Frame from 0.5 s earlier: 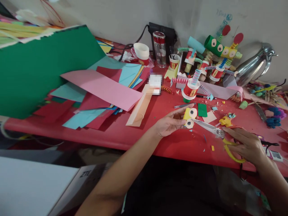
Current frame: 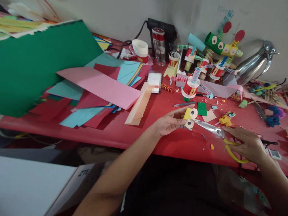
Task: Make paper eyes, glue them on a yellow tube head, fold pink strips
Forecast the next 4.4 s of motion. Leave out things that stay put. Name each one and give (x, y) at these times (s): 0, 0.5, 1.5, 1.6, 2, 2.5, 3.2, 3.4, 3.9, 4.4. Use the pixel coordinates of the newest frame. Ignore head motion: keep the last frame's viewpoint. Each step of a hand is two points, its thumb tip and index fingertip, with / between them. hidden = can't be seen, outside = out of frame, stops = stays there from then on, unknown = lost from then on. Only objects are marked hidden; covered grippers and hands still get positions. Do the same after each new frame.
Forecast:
yellow paper tube head with eyes: (190, 118) (190, 120) (189, 117) (187, 114) (184, 110) (183, 109) (185, 105) stops
scissors with yellow and red handles: (223, 135) (224, 135) (227, 133) (231, 131) (221, 133) (217, 133) (206, 137) (206, 136) (205, 136) (208, 134)
left hand: (187, 124)/(194, 106) (187, 124)/(195, 108) (187, 123)/(193, 105) (186, 121)/(190, 102) (186, 117)/(182, 102) (186, 116)/(181, 102) (185, 111)/(181, 102) stops
right hand: (226, 140)/(222, 127) (226, 140)/(221, 128) (229, 138)/(225, 127) (230, 136)/(229, 124) (220, 138)/(220, 126) (215, 141)/(216, 127) (208, 143)/(206, 131) (206, 143)/(206, 130) (204, 143)/(205, 130) (208, 141)/(209, 127)

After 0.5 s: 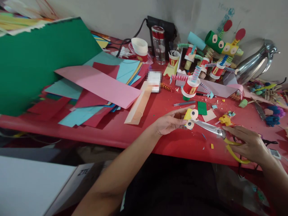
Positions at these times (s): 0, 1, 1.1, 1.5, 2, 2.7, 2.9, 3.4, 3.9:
yellow paper tube head with eyes: (190, 119) (189, 116) (187, 113) (184, 109) (183, 108) (185, 104) stops
scissors with yellow and red handles: (224, 134) (227, 132) (231, 130) (221, 132) (217, 133) (206, 136) (206, 136) (205, 135) (208, 133)
left hand: (187, 124)/(195, 108) (187, 122)/(193, 104) (186, 121)/(190, 101) (186, 117)/(182, 101) (186, 115)/(181, 102) (185, 110)/(181, 101) stops
right hand: (226, 139)/(221, 127) (229, 137)/(225, 127) (230, 136)/(230, 124) (220, 138)/(220, 125) (215, 140)/(216, 126) (208, 142)/(206, 130) (206, 142)/(206, 130) (204, 143)/(205, 129) (208, 140)/(209, 126)

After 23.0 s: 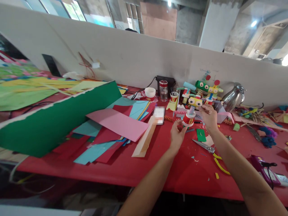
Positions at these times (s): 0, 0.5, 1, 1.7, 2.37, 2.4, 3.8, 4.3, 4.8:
yellow paper tube head with eyes: (195, 101) (195, 101) (200, 104) (197, 127) (197, 129) (197, 129) (198, 129) (197, 133) (201, 145)
scissors with yellow and red handles: (213, 151) (213, 151) (213, 151) (213, 151) (213, 151) (213, 151) (205, 157) (225, 153) (224, 160)
left hand: (187, 126)/(183, 122) (187, 126)/(183, 122) (186, 124)/(182, 119) (197, 131)/(195, 132) (195, 132)/(194, 133) (195, 132)/(193, 133) (198, 133)/(196, 131) (194, 132)/(192, 133) (200, 143)/(196, 144)
right hand: (198, 106)/(198, 107) (197, 106)/(198, 107) (203, 110)/(201, 110) (202, 129)/(199, 130) (205, 130)/(202, 135) (207, 130)/(203, 134) (212, 165)/(207, 155) (226, 174)/(225, 150) (220, 174)/(221, 154)

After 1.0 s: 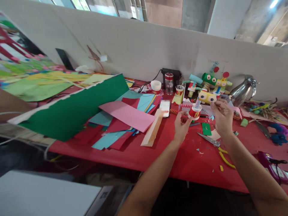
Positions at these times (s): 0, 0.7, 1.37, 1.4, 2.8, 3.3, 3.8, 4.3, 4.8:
yellow paper tube head with eyes: (207, 97) (203, 121) (203, 123) (202, 123) (204, 123) (203, 126) (207, 139) (207, 140) (206, 143)
scissors with yellow and red handles: (219, 145) (219, 145) (219, 145) (219, 145) (209, 150) (231, 148) (230, 154) (230, 152) (235, 152)
left hand: (192, 117)/(188, 113) (202, 125)/(201, 125) (201, 126)/(199, 127) (200, 126)/(198, 127) (204, 126)/(202, 125) (201, 126)/(198, 126) (206, 136)/(202, 137) (206, 138)/(202, 137) (208, 141)/(203, 140)
right hand: (210, 104)/(208, 104) (207, 123)/(205, 124) (211, 124)/(207, 129) (212, 124)/(208, 128) (217, 158)/(212, 149) (230, 167)/(231, 145) (225, 167)/(226, 148) (230, 162)/(227, 148) (237, 161)/(232, 147)

